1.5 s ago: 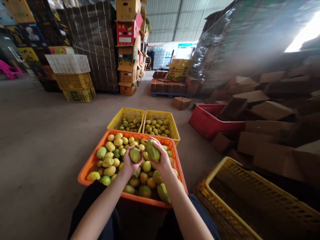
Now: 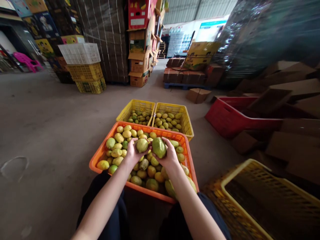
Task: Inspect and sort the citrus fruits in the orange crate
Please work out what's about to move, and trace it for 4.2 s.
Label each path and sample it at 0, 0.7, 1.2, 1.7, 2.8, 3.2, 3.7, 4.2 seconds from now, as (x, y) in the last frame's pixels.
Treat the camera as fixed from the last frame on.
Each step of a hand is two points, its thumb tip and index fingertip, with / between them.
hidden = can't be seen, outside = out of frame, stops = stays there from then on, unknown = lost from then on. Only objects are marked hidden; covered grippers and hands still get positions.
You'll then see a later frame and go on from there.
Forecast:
small yellow-green lemon: (142, 145) (145, 140) (146, 141) (143, 139) (145, 139) (145, 139) (148, 138) (145, 138)
large green lemon: (159, 147) (163, 144) (161, 145) (162, 142) (158, 139) (158, 141) (161, 141) (158, 139)
left hand: (138, 138)/(143, 137) (142, 135)/(146, 136) (145, 136)/(146, 137) (142, 136)/(141, 133) (152, 143)/(146, 131) (144, 139)/(145, 130) (148, 138)/(148, 132) (148, 139)/(147, 135)
right hand: (159, 136)/(157, 139) (165, 139)/(162, 139) (163, 140)/(161, 139) (162, 135)/(163, 137) (151, 141)/(155, 133) (159, 133)/(157, 135) (165, 130)/(160, 135) (154, 140)/(155, 133)

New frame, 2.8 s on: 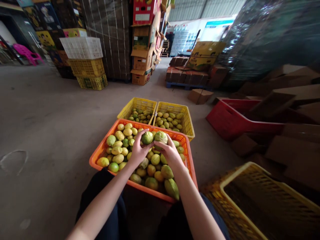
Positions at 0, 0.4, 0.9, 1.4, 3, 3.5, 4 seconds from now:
left hand: (154, 142)/(148, 130) (146, 138)/(148, 129) (151, 137)/(151, 131) (151, 138)/(150, 134) (151, 138)/(149, 136) (149, 136)/(149, 137) (151, 140)/(150, 140)
right hand: (154, 141)/(158, 133) (163, 132)/(159, 134) (168, 129)/(163, 135) (157, 139)/(158, 132) (165, 133)/(163, 132) (161, 133)/(161, 135) (165, 131)/(162, 135)

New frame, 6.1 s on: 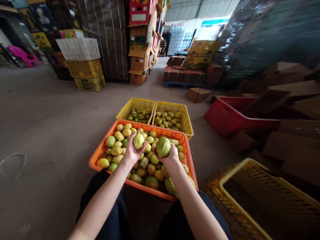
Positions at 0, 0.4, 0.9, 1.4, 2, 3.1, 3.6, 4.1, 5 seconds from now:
small yellow-green lemon: (138, 141) (137, 142) (141, 140) (144, 135) (148, 137) (137, 120) hidden hidden hidden
large green lemon: hidden (161, 146) (160, 144) (161, 139) (168, 138) (184, 175) (166, 211) (177, 126) hidden
left hand: (137, 132)/(141, 134) (135, 135)/(139, 131) (137, 135)/(143, 134) (148, 134)/(143, 129) (150, 139)/(146, 131) (133, 114)/(134, 112) (117, 175)/(110, 173) (105, 170)/(104, 167) (109, 157)/(109, 151)

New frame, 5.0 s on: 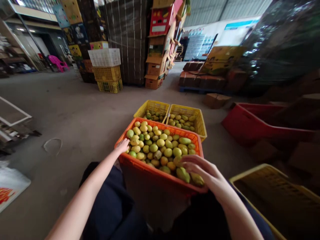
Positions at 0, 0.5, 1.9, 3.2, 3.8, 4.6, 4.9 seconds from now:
small yellow lemon: hidden hidden hidden (159, 139) (164, 142) stops
large bumpy pale green lemon: hidden hidden (192, 156) (178, 147) stops
left hand: (131, 146)/(130, 142) (133, 140)/(137, 136) (149, 140)/(152, 137) (164, 144)/(159, 136) (169, 147)/(166, 138) (170, 148)/(167, 138) (168, 139)/(166, 143)
right hand: (186, 159)/(182, 159) (176, 156)/(174, 159) (184, 152)/(188, 151) (171, 148)/(177, 143) (171, 147)/(179, 141) (171, 146)/(179, 140) (179, 140)/(177, 142)

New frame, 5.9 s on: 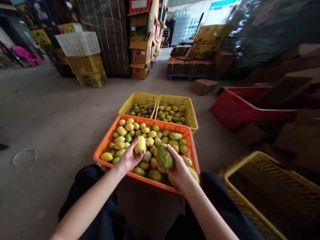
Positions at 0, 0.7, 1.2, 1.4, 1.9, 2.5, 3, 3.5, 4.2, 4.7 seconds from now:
small yellow lemon: (140, 145) (138, 146) (140, 145) (141, 146) (141, 146) (142, 146) (144, 142) (144, 143) (145, 143) (143, 138)
large bumpy pale green lemon: (165, 157) (166, 157) (167, 153) (167, 153) (167, 154) (172, 152) (169, 148) (168, 149) (168, 148) (166, 146)
left hand: (139, 138)/(144, 139) (138, 138)/(142, 137) (137, 142)/(144, 141) (137, 142)/(144, 143) (136, 141)/(144, 145) (147, 145)/(139, 142) (150, 148)/(142, 138) (149, 148)/(143, 138) (151, 149)/(144, 138) (138, 137)/(140, 133)
right hand: (165, 143)/(162, 146) (168, 147)/(165, 148) (169, 145)/(167, 146) (169, 146)/(165, 147) (170, 147)/(165, 148) (166, 149)/(174, 146) (161, 151)/(175, 142) (161, 151)/(173, 142) (159, 151)/(174, 145) (169, 148)/(164, 140)

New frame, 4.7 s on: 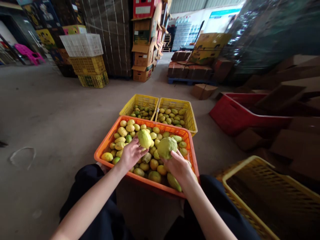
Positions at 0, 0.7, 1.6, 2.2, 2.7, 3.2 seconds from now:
small yellow lemon: (145, 139) (140, 143) (133, 144) (133, 143) (137, 149) (138, 154)
large bumpy pale green lemon: (167, 147) (169, 151) (170, 156) (170, 161) (171, 159) (166, 164)
left hand: (140, 138)/(141, 134) (139, 134)/(145, 139) (132, 138)/(138, 137) (131, 138)/(137, 138) (138, 138)/(140, 143) (140, 141)/(146, 145)
right hand: (170, 149)/(165, 142) (170, 148)/(164, 148) (171, 144)/(167, 148) (167, 150)/(167, 154) (170, 147)/(167, 149) (164, 147)/(163, 152)

